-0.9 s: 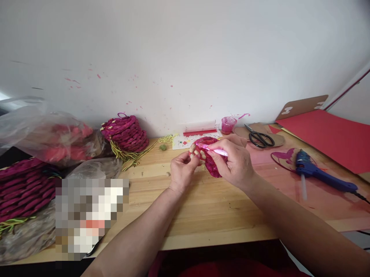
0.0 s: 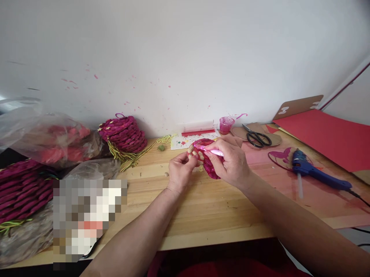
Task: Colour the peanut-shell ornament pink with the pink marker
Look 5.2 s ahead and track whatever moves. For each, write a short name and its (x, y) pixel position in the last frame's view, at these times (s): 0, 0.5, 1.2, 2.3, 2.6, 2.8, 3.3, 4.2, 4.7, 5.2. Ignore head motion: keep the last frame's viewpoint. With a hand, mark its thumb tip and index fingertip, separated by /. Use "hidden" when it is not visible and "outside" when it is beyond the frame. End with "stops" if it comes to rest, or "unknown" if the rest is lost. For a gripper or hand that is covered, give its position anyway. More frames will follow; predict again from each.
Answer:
magenta woven ornament: (208, 158) (211, 158) (212, 158) (212, 159) (213, 158) (215, 159) (217, 160) (214, 159) (213, 159) (212, 158)
pink and white marker: (209, 150) (220, 142) (218, 142) (218, 142) (220, 140) (221, 139) (226, 137) (220, 141) (218, 142) (212, 148)
right hand: (208, 150)/(207, 151) (215, 142)/(216, 143) (217, 140)/(217, 142) (216, 141)/(217, 143) (219, 138)/(220, 140) (222, 136)/(223, 139) (224, 135)/(225, 137) (219, 138)/(220, 140) (216, 141)/(217, 144) (211, 146)/(211, 149)

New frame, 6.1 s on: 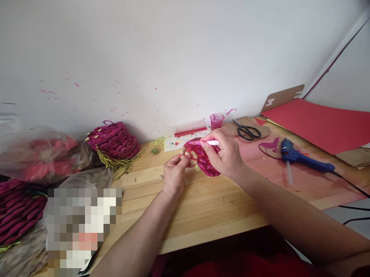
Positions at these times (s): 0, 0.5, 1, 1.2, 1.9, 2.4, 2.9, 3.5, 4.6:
pink and white marker: (204, 142) (206, 142) (204, 143) (206, 142) (202, 145) (200, 147) (200, 149) (198, 149) (201, 146)
right hand: (203, 141)/(204, 143) (203, 141)/(204, 143) (204, 141)/(205, 143) (204, 140)/(205, 142) (201, 143)/(202, 145) (199, 146)/(200, 149) (197, 149)/(198, 151) (197, 150)/(197, 152) (201, 144)/(201, 146)

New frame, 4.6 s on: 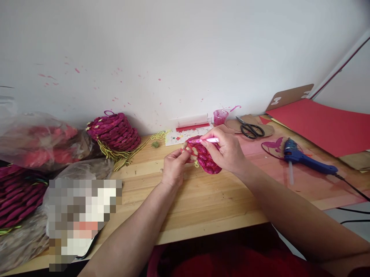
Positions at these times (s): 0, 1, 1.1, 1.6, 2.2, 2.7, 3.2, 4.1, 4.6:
pink and white marker: (204, 141) (228, 105) (225, 107) (221, 111) (217, 128) (213, 140) (210, 142) (214, 139) (213, 140)
left hand: (195, 148)/(192, 152) (195, 147)/(194, 152) (195, 148)/(194, 152) (194, 147)/(192, 153) (197, 148)/(195, 152) (198, 150)/(196, 153) (199, 150)/(197, 154) (199, 151)/(196, 154) (201, 152)/(198, 156)
right hand: (204, 139)/(204, 142) (227, 103)/(228, 105) (222, 109)/(225, 109) (219, 113)/(222, 114) (213, 123)/(216, 126) (211, 138)/(213, 139) (208, 141)/(210, 143) (212, 138)/(213, 139) (211, 139)/(212, 140)

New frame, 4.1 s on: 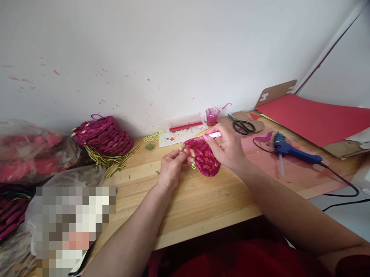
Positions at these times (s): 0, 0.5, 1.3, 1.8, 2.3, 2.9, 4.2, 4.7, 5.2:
magenta woven ornament: (204, 157) (204, 157) (196, 147) (193, 147) (193, 145) (188, 141) stops
pink and white marker: (207, 137) (206, 139) (208, 134) (199, 132) (204, 135) (200, 139) (200, 142) (235, 99) (214, 108)
left hand: (193, 150)/(191, 153) (195, 151)/(193, 155) (187, 150)/(188, 155) (186, 149)/(186, 155) (186, 149)/(187, 155) (182, 148)/(186, 143) (184, 149)/(186, 155) (179, 147)/(182, 152) (179, 148)/(181, 152)
right hand: (205, 136)/(207, 137) (204, 138)/(205, 138) (207, 133)/(209, 133) (195, 130)/(200, 133) (201, 134)/(202, 135) (197, 141)/(198, 141) (195, 143)/(196, 145) (230, 97)/(230, 98) (210, 108)/(215, 110)

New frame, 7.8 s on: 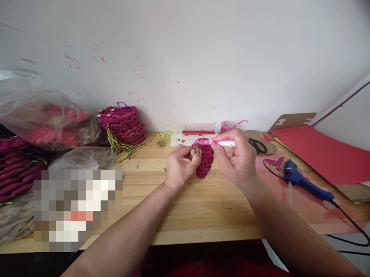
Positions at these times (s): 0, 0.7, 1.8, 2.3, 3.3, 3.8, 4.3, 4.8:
magenta woven ornament: (204, 158) (204, 157) (202, 160) (206, 160) (209, 162) (210, 161) (212, 162) (213, 162)
pink and white marker: (215, 143) (217, 143) (208, 150) (212, 145) (211, 143) (215, 141) (215, 142) (217, 139)
left hand: (196, 153)/(194, 162) (196, 152)/(194, 161) (196, 152)/(191, 161) (199, 150)/(196, 158) (202, 149)/(200, 152) stops
right hand: (211, 143)/(213, 144) (213, 143)/(215, 143) (206, 150)/(205, 151) (208, 145)/(209, 146) (209, 144)/(210, 144) (213, 140)/(214, 141) stops

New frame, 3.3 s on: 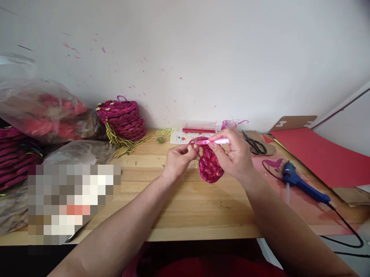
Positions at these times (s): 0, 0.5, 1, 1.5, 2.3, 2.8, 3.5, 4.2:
right hand: (210, 142)/(211, 142) (214, 139)/(215, 139) (213, 139)/(215, 139) (215, 137)/(216, 138) (211, 140)/(212, 141) (207, 144)/(207, 145) (204, 147)/(204, 148) (210, 142)/(210, 143)

